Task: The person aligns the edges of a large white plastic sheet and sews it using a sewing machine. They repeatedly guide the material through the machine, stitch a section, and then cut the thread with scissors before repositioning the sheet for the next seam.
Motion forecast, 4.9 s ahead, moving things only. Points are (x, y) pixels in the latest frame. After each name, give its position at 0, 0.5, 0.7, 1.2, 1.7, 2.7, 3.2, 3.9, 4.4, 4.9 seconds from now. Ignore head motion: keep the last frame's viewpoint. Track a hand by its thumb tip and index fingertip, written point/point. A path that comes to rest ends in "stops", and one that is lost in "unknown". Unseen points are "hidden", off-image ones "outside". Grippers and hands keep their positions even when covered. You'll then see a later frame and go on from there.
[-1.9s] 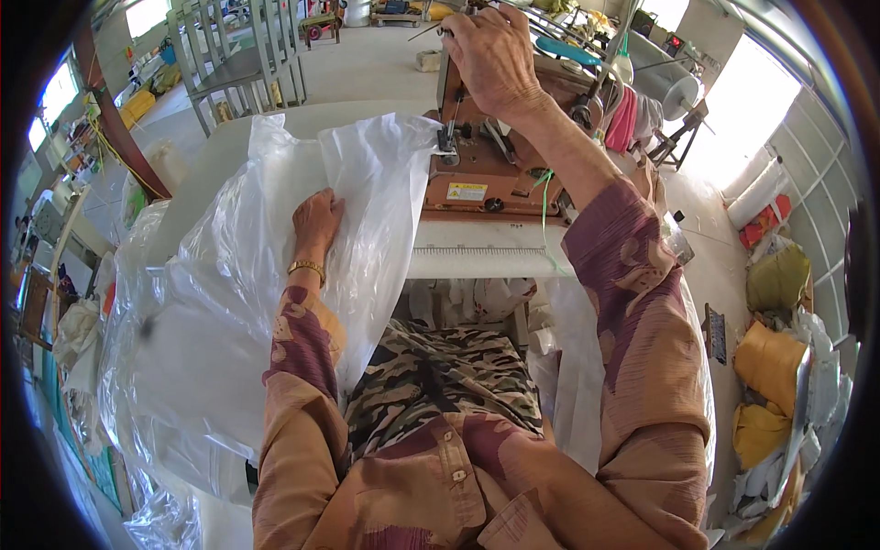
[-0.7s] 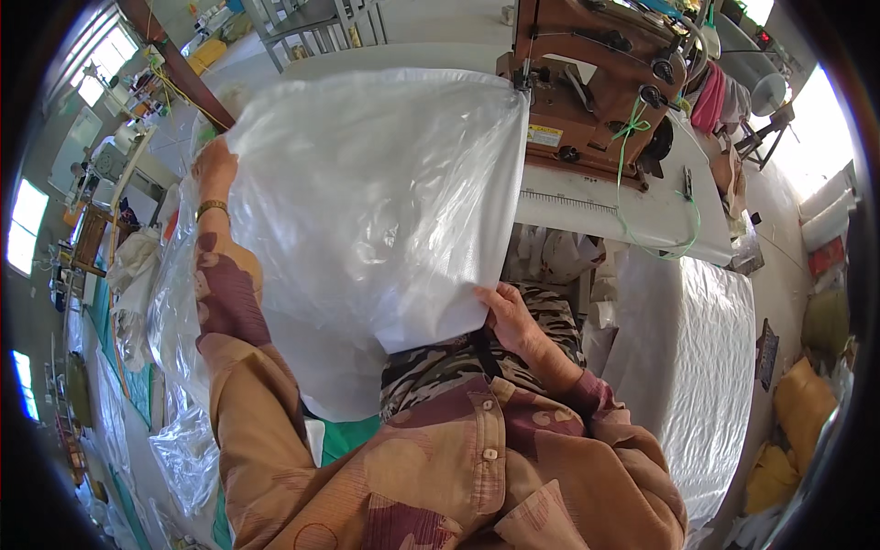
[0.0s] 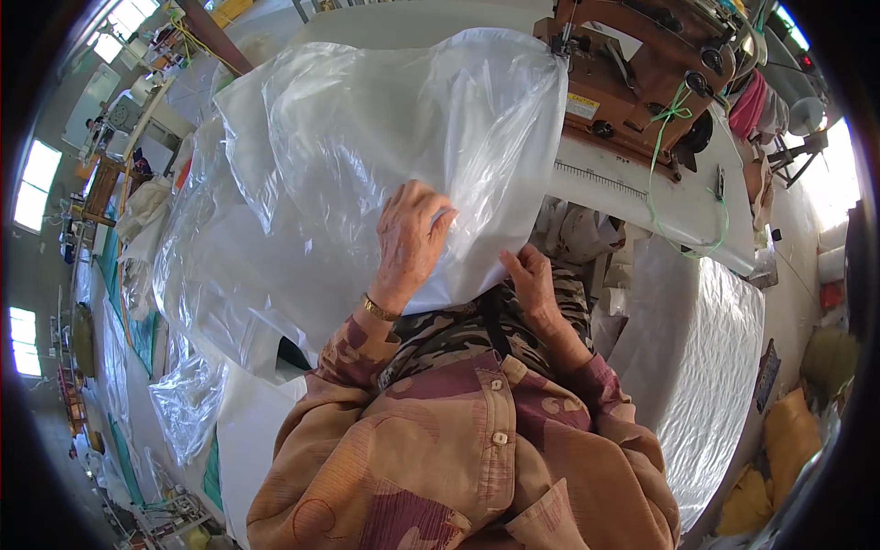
large translucent white plastic sheet: (360, 192) (363, 166) (362, 162) (363, 169) (370, 169) (360, 188) (369, 172) (348, 168) (338, 171) (356, 162)
left hand: (454, 213)/(442, 200) (450, 186)/(440, 185) (431, 163)/(427, 175) (416, 174)/(405, 167) (499, 213)/(488, 208) (512, 228)/(506, 222) (506, 230)/(514, 193) (523, 223)/(530, 205) stops
right hand: (505, 252)/(507, 253) (489, 189)/(484, 189) (497, 193)/(491, 200) (511, 235)/(499, 243) (502, 254)/(494, 259) (474, 289)/(493, 294) (541, 189)/(541, 207) (524, 114)/(535, 82) unknown

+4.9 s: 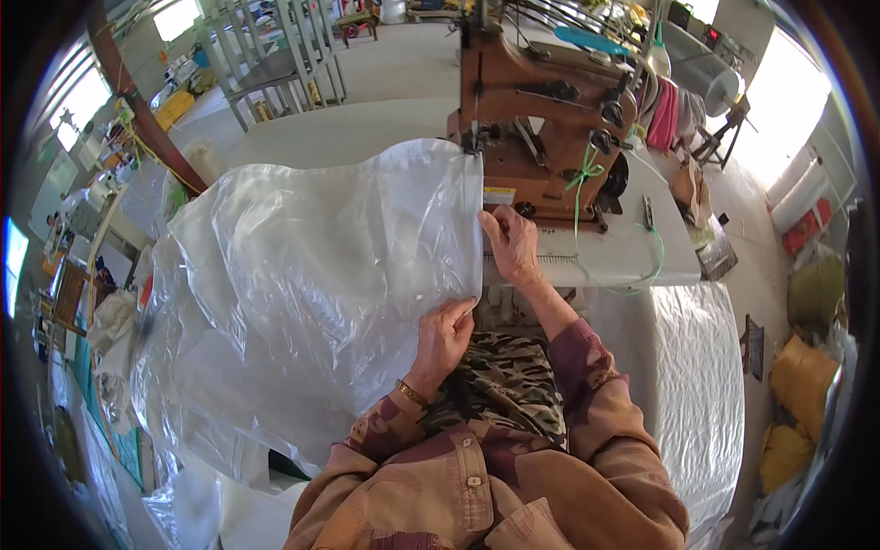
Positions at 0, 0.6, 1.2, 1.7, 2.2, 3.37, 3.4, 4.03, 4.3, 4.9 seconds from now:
large translucent white plastic sheet: (309, 289) (306, 272) (298, 290) (306, 284) (323, 281) (332, 297) (331, 297) (344, 318) (349, 323) (350, 311)
left hand: (467, 316)/(473, 298) (470, 205)/(472, 190) (346, 243)/(329, 225) (345, 228)/(328, 211) (345, 227)/(329, 211) (378, 306)/(367, 289) (376, 309)/(365, 291) (447, 375)/(446, 368) (473, 388)/(462, 387) (426, 368)/(414, 371)
right hand: (478, 214)/(493, 225) (492, 210)/(494, 221) (485, 213)/(484, 227) (420, 315)/(414, 315) (408, 341)/(398, 335) (458, 275)/(447, 282) (454, 287)/(444, 294) (465, 364)/(453, 388) (484, 366)/(463, 385) (468, 389)/(468, 394)

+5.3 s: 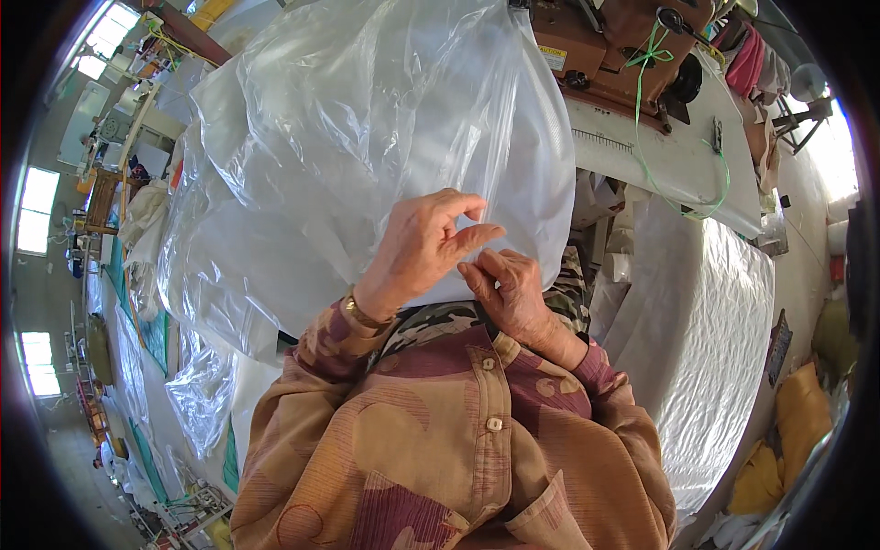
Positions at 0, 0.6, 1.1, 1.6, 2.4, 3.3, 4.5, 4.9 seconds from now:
large translucent white plastic sheet: (364, 158) (361, 161) (343, 165) (335, 180) (328, 138) (351, 94) (306, 147) (320, 140)
left hand: (485, 227)/(479, 209) (504, 235)/(497, 226) (483, 249)/(489, 238) (458, 248)/(456, 236) (474, 247)/(484, 225) (491, 97)/(496, 86) (391, 92)/(383, 76) (391, 90)/(382, 76)
right hand: (461, 272)/(482, 277) (552, 226)/(559, 228) (483, 286)/(498, 288) (489, 254)/(493, 241) (509, 49)/(505, 70) (504, 55)/(503, 84) (465, 151)/(450, 143) (454, 165)/(447, 155)

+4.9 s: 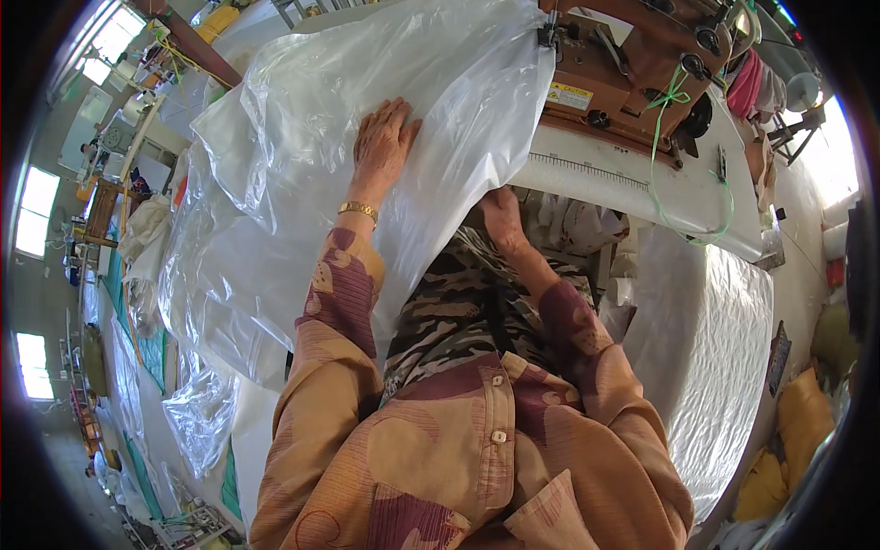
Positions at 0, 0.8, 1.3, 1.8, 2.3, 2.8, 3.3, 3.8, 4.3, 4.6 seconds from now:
large translucent white plastic sheet: (337, 172) (382, 191) (364, 187) (369, 187) (373, 203) (367, 212) (370, 216) (373, 221) (374, 227) (371, 228)
left hand: (410, 124)/(400, 108) (410, 124)/(401, 107) (402, 119)/(393, 105) (481, 242)/(478, 215) (462, 258)/(450, 257) (459, 268)/(449, 269) (452, 286)/(443, 288) (491, 291)/(490, 290) (497, 301)/(495, 295) (495, 298)/(495, 293)
right hand: (469, 199)/(463, 189) (532, 300)/(532, 303) (514, 221)/(509, 219) (476, 278)/(469, 288) (478, 308)/(464, 326) (481, 317)/(464, 330) (468, 330)/(466, 345) (513, 304)/(516, 298) (502, 316)/(500, 307) (485, 330)/(494, 323)

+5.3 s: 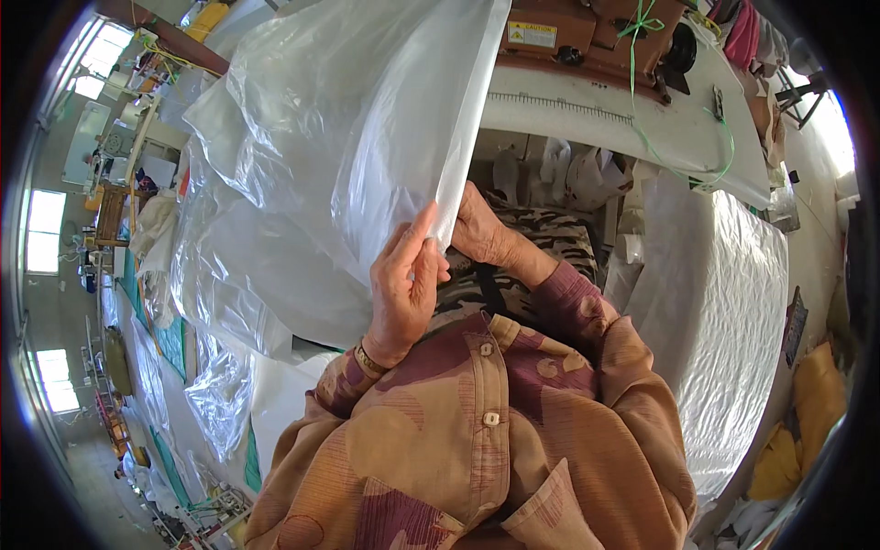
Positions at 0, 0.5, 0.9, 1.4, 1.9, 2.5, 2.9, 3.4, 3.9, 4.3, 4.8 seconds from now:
large translucent white plastic sheet: (323, 165) (340, 133) (340, 108) (323, 107) (307, 151) (329, 132) (343, 133) (329, 137) (327, 128) (345, 129) (338, 126)
left hand: (436, 243)/(438, 202) (486, 230)/(497, 211) (484, 152)/(494, 136) (496, 42)/(496, 36) (392, 96)/(376, 77) (390, 86)/(376, 68) (389, 86)/(377, 68) (385, 102)/(380, 79) (398, 131)/(396, 98) (486, 204)/(471, 175) (483, 191)/(484, 180)
right hand: (428, 213)/(423, 213) (493, 29)/(502, 48) (496, 47)/(510, 70) (505, 38)/(496, 48) (479, 75)/(463, 73) (382, 242)/(374, 232) (483, 246)/(477, 250) (529, 143)/(518, 135) (460, 130)/(447, 135) (449, 253)/(447, 261) (494, 221)/(504, 221)

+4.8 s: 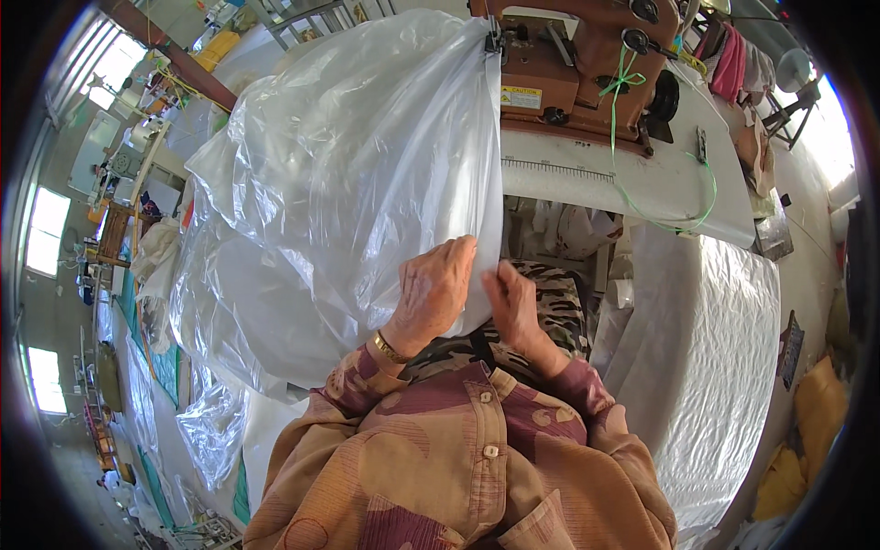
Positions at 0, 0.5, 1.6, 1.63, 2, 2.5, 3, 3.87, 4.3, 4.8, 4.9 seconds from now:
large translucent white plastic sheet: (337, 186) (325, 205) (336, 169) (338, 168) (329, 167) (308, 163) (301, 181) (289, 200) (283, 192) (298, 187) (296, 189)
small dark thread scissors: (700, 144) (700, 144) (700, 144) (700, 144) (700, 144) (700, 144) (705, 145) (608, 141) (477, 41) (606, 153) (626, 159)
left hand: (469, 254)/(470, 244) (473, 253)/(470, 241) (483, 209)/(490, 191) (482, 200)/(490, 182) (481, 122)/(486, 111) (463, 76)/(467, 76) (461, 62)/(475, 56) (427, 79)/(423, 79) (428, 76)/(426, 74) (436, 81)/(432, 76) (435, 81)/(430, 77)
right hand: (482, 280)/(490, 279) (458, 314)/(470, 315) (491, 100)/(499, 119) (490, 101)/(499, 119) (496, 97)/(495, 128) (615, 145)/(617, 150) (706, 158)/(710, 154) (616, 144)/(623, 123) (477, 53)/(489, 41) (609, 158)/(614, 142) (632, 168)/(634, 153)

